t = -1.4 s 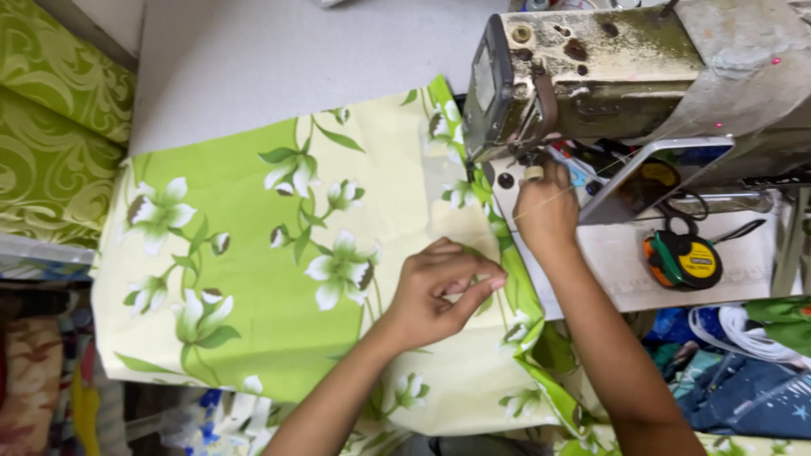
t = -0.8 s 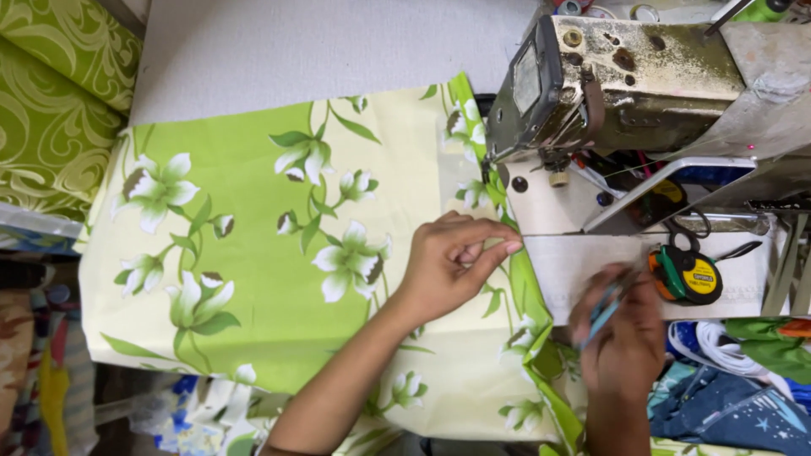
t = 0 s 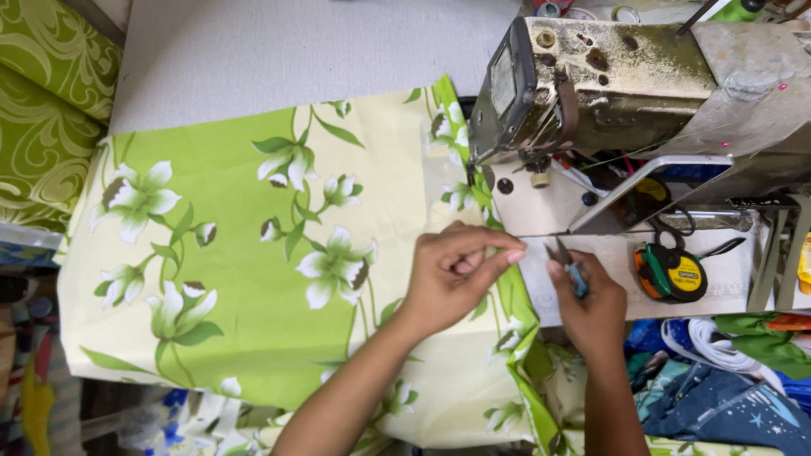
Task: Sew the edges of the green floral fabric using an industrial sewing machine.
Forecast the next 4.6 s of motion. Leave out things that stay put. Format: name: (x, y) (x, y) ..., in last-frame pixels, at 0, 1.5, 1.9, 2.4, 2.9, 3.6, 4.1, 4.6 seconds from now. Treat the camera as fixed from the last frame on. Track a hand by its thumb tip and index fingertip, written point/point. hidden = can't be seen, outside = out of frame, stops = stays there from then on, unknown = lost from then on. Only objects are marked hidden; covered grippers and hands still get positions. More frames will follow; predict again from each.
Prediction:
thin green sewing thread: (547, 225) (577, 219) (581, 199) (561, 197) (554, 194) (575, 177) (521, 229) (531, 226)
left hand: (518, 258)/(522, 246) (600, 227)/(604, 213) (577, 219)/(582, 205) (565, 203)/(568, 192) (562, 202)/(569, 195) (577, 190)/(578, 186) (507, 229)/(524, 229) (490, 244)/(517, 199)
right hand: (555, 267)/(560, 259) (562, 222)/(566, 222) (558, 214)/(562, 214) (550, 211)/(547, 211) (556, 216)/(548, 210) (570, 189)/(569, 188) (526, 221)/(518, 232) (540, 229)/(534, 233)

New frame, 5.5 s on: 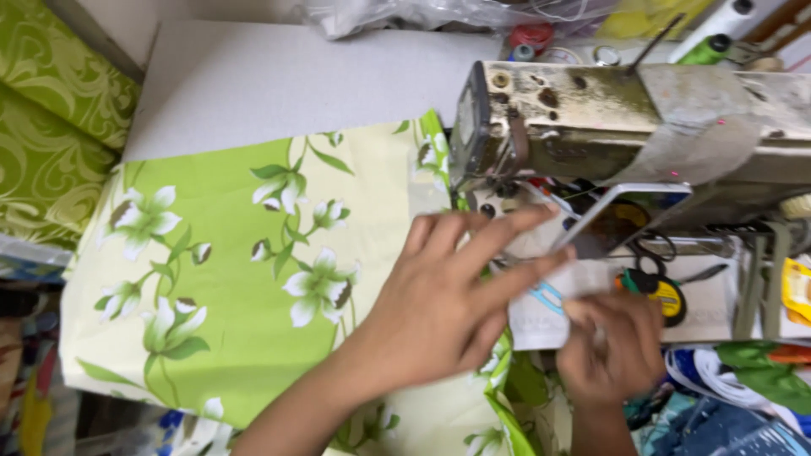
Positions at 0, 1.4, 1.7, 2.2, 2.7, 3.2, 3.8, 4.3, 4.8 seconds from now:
thin green sewing thread: (558, 285) hidden hidden (517, 183) (517, 175) (515, 167) (523, 203) (542, 340) (559, 346)
left hand: (499, 292)/(563, 251) (516, 176)/(516, 174) (501, 181)/(515, 171) (502, 181)/(495, 183) (494, 195)/(503, 179) (492, 183)/(507, 163) (551, 268)/(583, 259) (509, 360)/(500, 364) (484, 303)/(490, 305)
right hand: (587, 309)/(571, 308) (524, 267)/(527, 257) (510, 192)/(517, 198) (520, 182)/(524, 183) (520, 177)/(512, 182) (513, 179)/(510, 177) (580, 258)/(575, 270) (556, 354)/(556, 355) (568, 352)/(572, 351)

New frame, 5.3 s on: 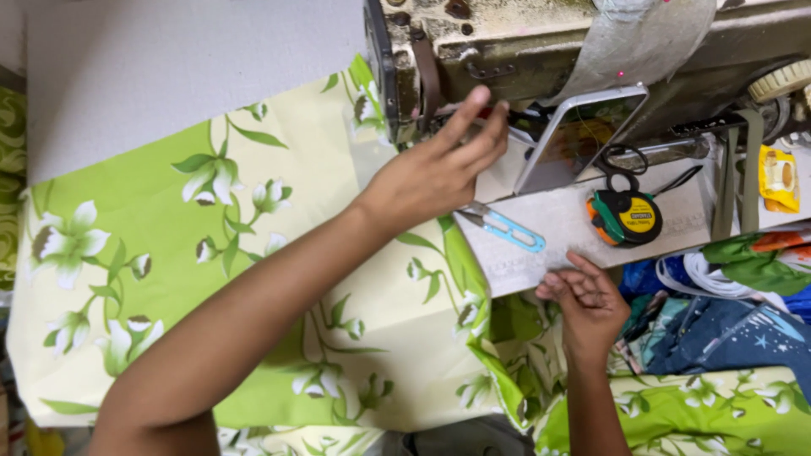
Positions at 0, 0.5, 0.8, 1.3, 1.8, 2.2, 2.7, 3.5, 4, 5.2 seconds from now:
thin green sewing thread: hidden hidden hidden (528, 226) (491, 261) (490, 258) (499, 277) (532, 271) (521, 254) (448, 185)
left hand: (445, 152)/(444, 160) (486, 198)/(464, 231) (479, 194)/(463, 210) (484, 219)/(487, 213) (482, 236)/(497, 211) (475, 223)/(489, 204) (486, 240)/(509, 225) (517, 279)/(523, 275) (505, 257)/(499, 266) (439, 209)/(452, 205)
right hand: (551, 275)/(571, 254) (541, 278)/(571, 261) (549, 273)/(566, 258) (554, 224)/(554, 227) (501, 273)/(493, 275) (498, 276)/(496, 277) (508, 284)/(529, 280) (540, 286)/(577, 309) (523, 268)/(557, 240) (463, 188)/(466, 198)

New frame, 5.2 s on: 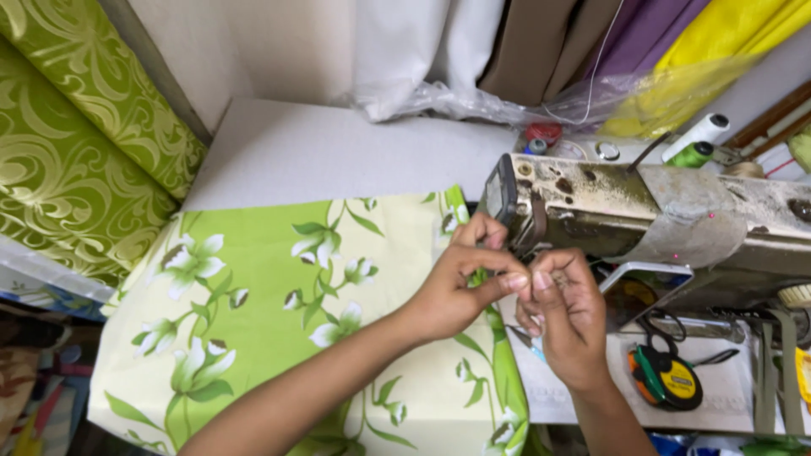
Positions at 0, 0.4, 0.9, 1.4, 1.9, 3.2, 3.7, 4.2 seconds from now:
light blue thread snips: (532, 345) (532, 345) (532, 345) (532, 345) (532, 345) hidden hidden (537, 319)
thin green sewing thread: (531, 270) (506, 278) (508, 286) (506, 294) (519, 290) hidden hidden hidden
left hand: (526, 282)/(531, 284) (497, 283)/(501, 260) (504, 296)/(500, 279) (487, 304)/(489, 309) outside unknown
right hand: (541, 275)/(539, 283) (509, 302)/(514, 289) (515, 297)/(519, 294) (526, 294)/(550, 301) (527, 300)/(540, 315) unknown

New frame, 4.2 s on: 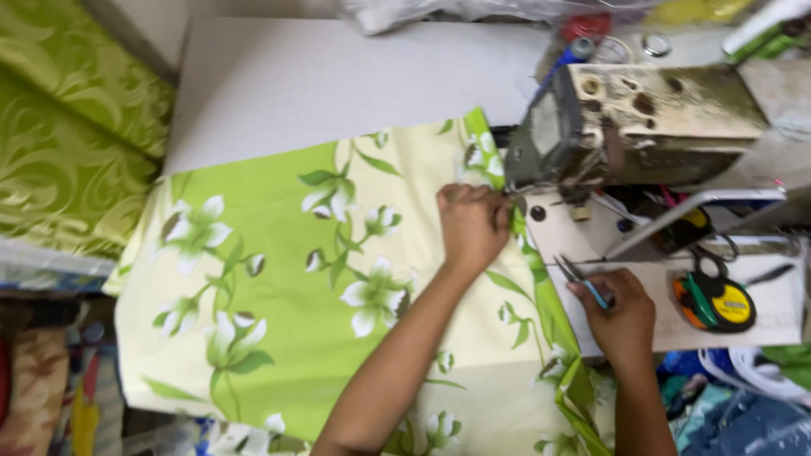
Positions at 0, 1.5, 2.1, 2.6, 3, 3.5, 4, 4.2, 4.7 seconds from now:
light blue thread snips: (584, 284) (525, 286) (593, 301) (556, 278) (573, 286) stops
green floral fabric: (342, 281) (342, 281) (342, 281) (342, 281) (342, 281) (317, 293) (311, 254) (318, 260) (271, 297)
left hand: (507, 211)/(506, 210) (355, 331)/(357, 332) (394, 359)/(394, 381) (411, 376)/(397, 413) (531, 440)/(507, 446) (183, 254)/(145, 227) (244, 163)/(219, 127) (228, 174)/(206, 146) (510, 180)/(512, 177)
right hand: (570, 284)/(588, 279) (500, 292)/(501, 298) (517, 267)/(532, 244) (561, 296)/(564, 270) (498, 312)/(492, 286) (575, 349)/(558, 360) (604, 374)/(590, 373) (646, 379)/(629, 384) (567, 166)/(586, 140)

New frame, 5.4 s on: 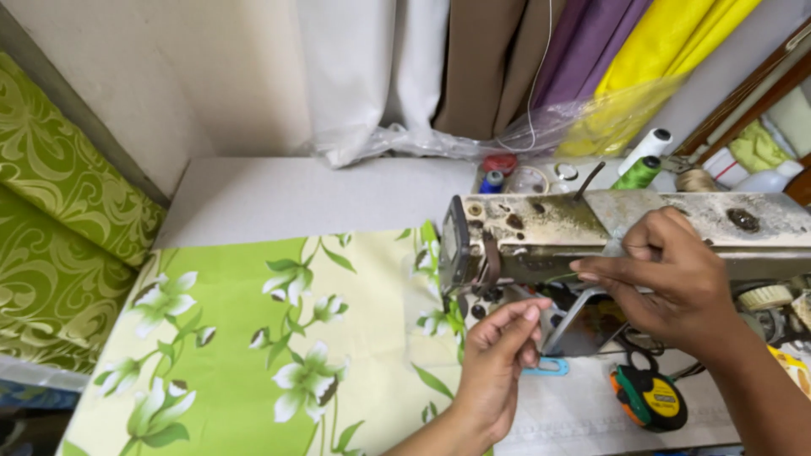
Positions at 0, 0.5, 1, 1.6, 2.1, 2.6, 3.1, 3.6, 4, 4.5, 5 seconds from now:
thin green sewing thread: (558, 279) (550, 278) (547, 281) (535, 305) (528, 281) (526, 285) (502, 309) (501, 294) (499, 296) (490, 298) hidden
left hand: (535, 311)/(548, 301) (540, 295)/(538, 284) (543, 293)/(538, 286) (535, 311)/(538, 316) (526, 297)/(523, 284) (523, 298)/(525, 298) (489, 331)/(489, 340) (498, 310)/(503, 303) (496, 308)/(500, 309) (473, 301)/(484, 303) (542, 268)/(527, 281)
right hand: (593, 266)/(575, 260) (580, 263)/(565, 263) (574, 270)/(556, 269) (548, 303)/(537, 301) (540, 271)/(533, 264) (538, 294)/(525, 268) (526, 318)/(524, 311) (509, 292)/(524, 303) (508, 293)/(523, 302) (503, 287)/(518, 301) (510, 307)/(515, 304)

